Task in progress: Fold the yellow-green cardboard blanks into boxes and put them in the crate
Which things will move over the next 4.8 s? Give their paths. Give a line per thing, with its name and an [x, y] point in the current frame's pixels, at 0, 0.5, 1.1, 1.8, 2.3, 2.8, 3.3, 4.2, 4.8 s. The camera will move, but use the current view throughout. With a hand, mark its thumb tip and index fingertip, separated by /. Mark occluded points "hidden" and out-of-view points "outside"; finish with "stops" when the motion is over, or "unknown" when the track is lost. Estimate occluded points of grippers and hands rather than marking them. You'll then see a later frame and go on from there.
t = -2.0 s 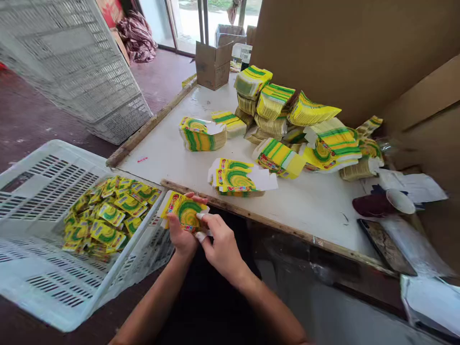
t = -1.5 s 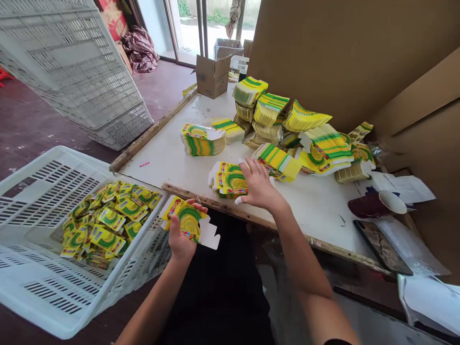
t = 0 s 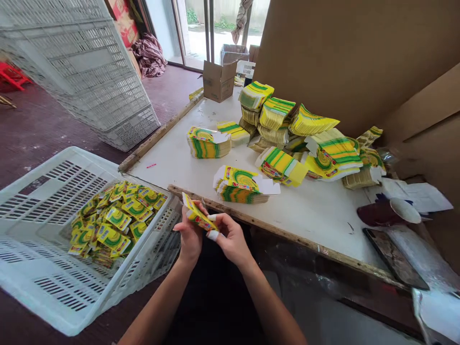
yellow-green cardboard box blank: [199, 215] [213, 224] [218, 223] [223, 234] [216, 227] [211, 226] hidden hidden hidden
yellow-green cardboard box blank: [242, 179] [242, 179] [242, 179] [242, 179] [242, 179] [242, 179] [243, 180] [202, 215] [213, 234]
left hand: [179, 222]/[200, 211] [208, 246]/[205, 200] [223, 236]/[216, 214] [223, 242]/[225, 226] [213, 236]/[215, 220] [213, 236]/[216, 218] [159, 213]/[150, 204] unknown
right hand: [204, 231]/[205, 223] [231, 224]/[219, 231] [226, 224]/[217, 209] [222, 228]/[215, 208] [223, 231]/[213, 217] [215, 236]/[208, 220] [253, 190]/[249, 178] [204, 234]/[204, 216] [223, 237]/[211, 240]

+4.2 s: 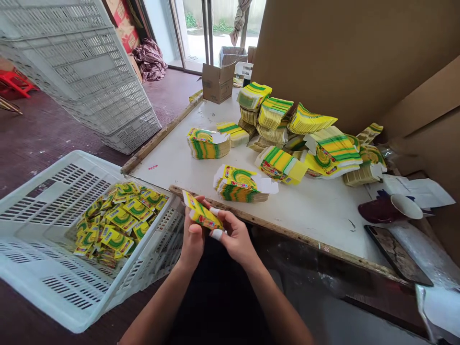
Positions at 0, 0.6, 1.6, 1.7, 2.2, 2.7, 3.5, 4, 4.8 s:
yellow-green cardboard box blank: [203, 214] [213, 232] [227, 237] [223, 236] [218, 231] [215, 227] hidden hidden hidden
yellow-green cardboard box blank: [242, 178] [242, 178] [242, 178] [242, 178] [242, 178] [242, 178] [227, 194] [207, 215] [223, 222]
right hand: [205, 232]/[205, 214] [223, 235]/[212, 239] [227, 227]/[216, 213] [221, 236]/[217, 212] [223, 237]/[212, 222] [220, 233]/[216, 213] [234, 207]/[235, 189] [211, 233]/[210, 217] [233, 225]/[241, 201]

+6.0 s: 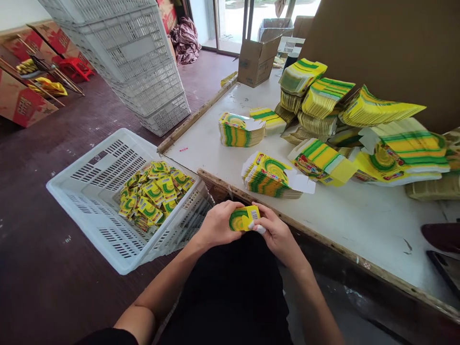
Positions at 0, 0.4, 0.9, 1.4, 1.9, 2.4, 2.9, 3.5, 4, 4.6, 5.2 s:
yellow-green cardboard box blank: [244, 218] [244, 218] [189, 185] hidden hidden hidden hidden hidden hidden hidden hidden
yellow-green cardboard box blank: [276, 171] [276, 171] [276, 171] [271, 171] [224, 202] [249, 218] [255, 231] [245, 222] [246, 222] hidden hidden
yellow-green cardboard box blank: hidden hidden hidden hidden [274, 170] [274, 170] [274, 170] [274, 170] [274, 170] [269, 169] [250, 203]
left hand: [241, 229]/[244, 210] [244, 230]/[247, 210] [200, 199]/[187, 181] [238, 215]/[233, 193] [208, 200]/[228, 188] [230, 234]/[239, 191] [255, 242]/[260, 211] [243, 232]/[244, 208] [241, 234]/[245, 216] [190, 197]/[179, 183] [249, 201]/[243, 185]
right hand: [252, 225]/[244, 224] [252, 226]/[244, 220] [269, 199]/[273, 180] [277, 191]/[276, 172] [227, 227]/[230, 207] [263, 220]/[251, 220] [256, 218]/[251, 199] [250, 227]/[240, 211] [249, 232]/[240, 225] [281, 182]/[283, 165] [283, 189]/[277, 179]

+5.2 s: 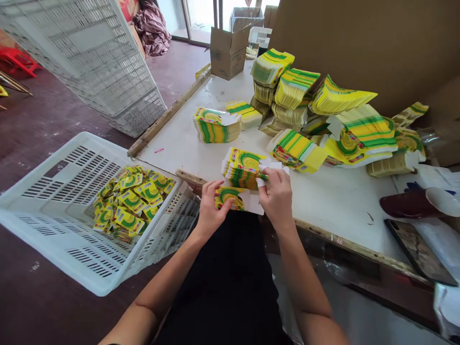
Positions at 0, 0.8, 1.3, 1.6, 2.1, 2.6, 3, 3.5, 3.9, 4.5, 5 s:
yellow-green cardboard box blank: [232, 199] [234, 202] [214, 204] [215, 208] [209, 210] [211, 209] [214, 207] [214, 208] [225, 212] [238, 235] [223, 224]
left hand: [231, 198]/[224, 182] [218, 202]/[203, 186] [198, 210]/[212, 185] [199, 215]/[210, 187] [190, 216]/[196, 185] [192, 217]/[203, 188] [196, 209]/[213, 190] [206, 211]/[215, 197] [205, 210]/[214, 196] [239, 243]/[242, 214] [230, 231]/[234, 214]
right hand: [262, 182]/[256, 173] [247, 206]/[242, 204] [231, 217]/[224, 207] [225, 220]/[226, 209] [223, 221]/[225, 212] [221, 222]/[229, 210] [217, 227]/[226, 201] [221, 226]/[219, 216] [245, 214]/[236, 216] [237, 219]/[231, 200] [223, 230]/[217, 207]

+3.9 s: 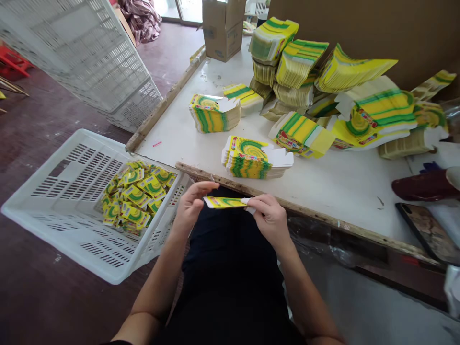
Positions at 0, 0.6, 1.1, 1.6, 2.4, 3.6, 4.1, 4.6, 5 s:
yellow-green cardboard box blank: [227, 202] [241, 224] [226, 214] [230, 210] hidden hidden hidden hidden hidden
yellow-green cardboard box blank: [253, 150] [253, 150] [253, 150] [253, 150] [251, 151] [230, 204] [239, 212] [230, 209] [226, 205]
left hand: [205, 201]/[215, 187] [242, 232]/[245, 203] [233, 221]/[237, 203] [230, 222]/[230, 203] [174, 197]/[162, 186] [187, 204]/[211, 184] [237, 227]/[237, 195] [230, 223]/[232, 199] [226, 215]/[225, 198]
right hand: [248, 204]/[239, 206] [240, 209]/[233, 189] [226, 220]/[219, 197] [238, 217]/[229, 212] [261, 162]/[258, 149] [247, 203]/[235, 204] [246, 203]/[245, 179] [230, 213]/[224, 191] [232, 212]/[223, 201]

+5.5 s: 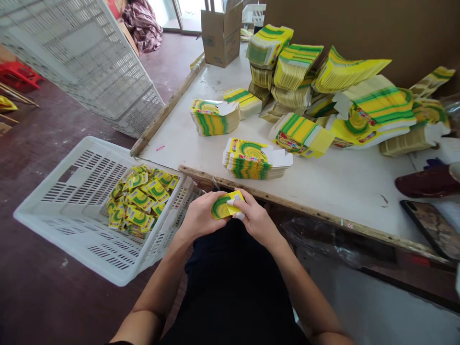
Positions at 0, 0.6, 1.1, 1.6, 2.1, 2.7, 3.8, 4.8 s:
yellow-green cardboard box blank: [227, 205] [167, 186] hidden hidden hidden hidden hidden hidden
yellow-green cardboard box blank: [254, 152] [254, 152] [238, 165] [209, 197] [225, 207] [233, 210] [230, 199] hidden
yellow-green cardboard box blank: hidden hidden [253, 149] [253, 149] [253, 149] [253, 149] [253, 149] [208, 195]
left hand: [226, 216]/[228, 196] [185, 198]/[159, 177] [232, 216]/[224, 183] [205, 212]/[210, 187] [231, 229]/[218, 186] [238, 218]/[234, 195] [230, 211]/[232, 191] [208, 194]/[216, 179]
right hand: [234, 211]/[226, 204] [252, 172]/[255, 154] [247, 181]/[248, 160] [215, 215]/[215, 201] [238, 207]/[228, 211] [235, 200]/[226, 183] [233, 209]/[228, 203] [226, 212]/[227, 201]

